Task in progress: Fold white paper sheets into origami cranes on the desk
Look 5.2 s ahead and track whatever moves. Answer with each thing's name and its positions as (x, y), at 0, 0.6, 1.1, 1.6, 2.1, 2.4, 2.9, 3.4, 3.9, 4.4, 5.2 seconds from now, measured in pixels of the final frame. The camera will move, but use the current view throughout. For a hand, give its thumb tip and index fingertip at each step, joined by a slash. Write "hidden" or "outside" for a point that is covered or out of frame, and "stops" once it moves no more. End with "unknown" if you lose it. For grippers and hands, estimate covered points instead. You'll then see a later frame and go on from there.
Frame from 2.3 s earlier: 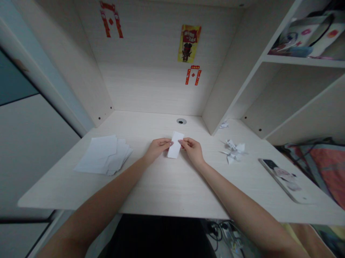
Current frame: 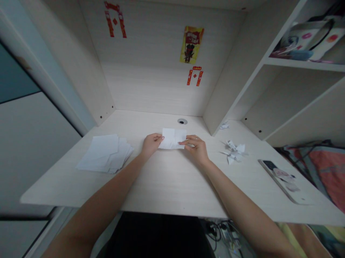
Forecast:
left hand: (165, 138)/(165, 139) (169, 137)/(170, 133) (172, 142)/(174, 139) (172, 141)/(173, 138) (172, 141)/(173, 138) (172, 140)/(173, 137) (172, 140)/(172, 137) (173, 140)/(171, 134) (174, 144)/(175, 140) (175, 145)/(176, 142) (174, 144)/(173, 141)
right hand: (182, 145)/(181, 144) (183, 141)/(188, 138) (182, 141)/(183, 136) (183, 140)/(182, 138) (183, 140)/(182, 138) (176, 145)/(176, 147) (175, 147)/(176, 151) (176, 146)/(179, 152) (176, 146)/(182, 152) (179, 143)/(183, 148) (179, 142)/(177, 146)

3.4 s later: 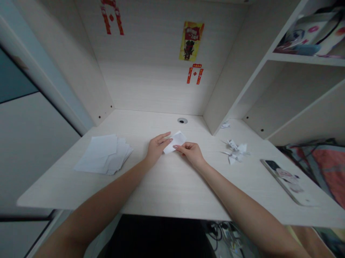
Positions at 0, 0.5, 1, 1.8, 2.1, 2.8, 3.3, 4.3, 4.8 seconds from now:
white paper sheet: (175, 142) (174, 143) (175, 143) (173, 142) (172, 146) (169, 146) (169, 147) (165, 141) (164, 141)
left hand: (173, 141)/(171, 134) (174, 144)/(175, 140) (176, 146)/(176, 142) (174, 144)/(173, 141) (175, 145)/(175, 144) (173, 141)/(173, 144) (172, 140)/(172, 144) (166, 135)/(168, 137) (165, 135)/(167, 137)
right hand: (176, 147)/(179, 152) (176, 146)/(183, 152) (179, 143)/(183, 148) (179, 142)/(178, 147) (177, 146)/(178, 150) (174, 148)/(175, 156) (173, 149)/(180, 159) (172, 151)/(172, 151) (173, 150)/(173, 152)

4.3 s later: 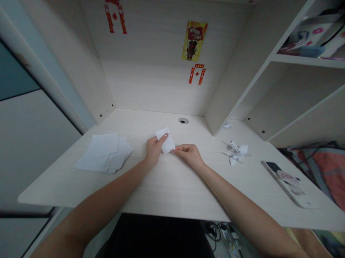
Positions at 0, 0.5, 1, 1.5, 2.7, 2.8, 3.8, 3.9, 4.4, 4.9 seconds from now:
white paper sheet: (166, 140) (165, 141) (170, 145) (174, 143) (176, 140) (175, 139) (175, 137) (175, 137) (174, 141) (175, 144)
left hand: (167, 135)/(169, 137) (166, 135)/(167, 137) (172, 138)/(174, 143) (175, 141)/(176, 136) (172, 141)/(172, 136) (172, 140)/(171, 136) (162, 135)/(161, 126) (165, 134)/(161, 127) (168, 136)/(162, 127) (172, 143)/(173, 141)
right hand: (173, 151)/(173, 150) (174, 150)/(174, 152) (174, 150)/(174, 143) (174, 149)/(174, 140) (185, 140)/(182, 141) (185, 140)/(183, 138) (186, 140)/(186, 132) (186, 140)/(186, 132) (181, 143)/(183, 133) (181, 143)/(182, 140)

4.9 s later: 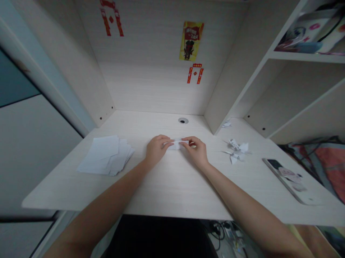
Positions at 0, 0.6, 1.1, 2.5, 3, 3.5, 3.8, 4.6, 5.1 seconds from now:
left hand: (173, 144)/(174, 141) (173, 145)/(175, 144) (167, 139)/(170, 139) (170, 140)/(173, 141) (171, 142)/(174, 140) stops
right hand: (181, 143)/(182, 140) (180, 146)/(178, 144) (189, 138)/(187, 135) (186, 141)/(185, 135) (179, 141)/(179, 138) (174, 143)/(174, 140) (186, 137)/(182, 140) (177, 144)/(177, 140) (177, 144)/(175, 144)

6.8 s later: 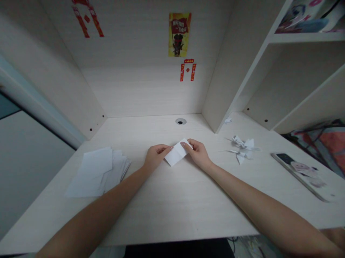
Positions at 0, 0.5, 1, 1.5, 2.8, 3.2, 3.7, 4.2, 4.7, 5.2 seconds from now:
white paper sheet: (177, 152) (184, 148) (177, 148) (175, 142) (178, 142) (178, 144) (174, 143) (174, 145) (174, 146) (175, 150)
left hand: (172, 148)/(173, 149) (174, 150)/(174, 153) (167, 143)/(170, 143) (166, 144)/(168, 146) (171, 149)/(174, 150) (171, 148)/(170, 137) (172, 150)/(168, 136) (168, 146)/(168, 140) (168, 146)/(168, 142) (171, 149)/(171, 147)
right hand: (183, 144)/(184, 149) (189, 139)/(188, 144) (189, 139)/(187, 146) (188, 139)/(186, 136) (180, 148)/(185, 131) (184, 145)/(182, 137) (182, 145)/(180, 139) (181, 147)/(180, 141) (180, 147)/(180, 145) (179, 150)/(179, 148)

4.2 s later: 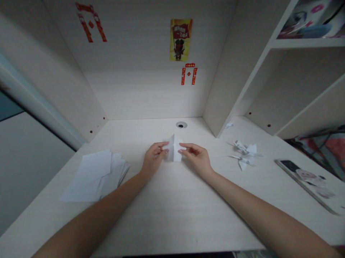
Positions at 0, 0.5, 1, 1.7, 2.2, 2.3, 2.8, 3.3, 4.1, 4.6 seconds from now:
white paper sheet: (174, 149) (174, 151) (175, 154) (176, 155) (177, 159) (176, 158) (177, 159) (175, 154) (178, 155) (177, 155)
left hand: (168, 150)/(168, 144) (168, 150)/(168, 146) (171, 153)/(171, 152) (173, 155)/(174, 153) (172, 156)/(174, 153) (171, 154)/(173, 152) (174, 155)/(172, 151) (172, 152)/(172, 147) (176, 158)/(176, 160) (176, 160)/(175, 163)
right hand: (181, 151)/(180, 145) (180, 151)/(180, 150) (179, 155)/(179, 152) (178, 156)/(178, 155) (177, 155)/(177, 154) (177, 156)/(176, 153) (178, 155)/(176, 153) (175, 158)/(177, 144) (177, 155)/(176, 150) (176, 156)/(176, 154)

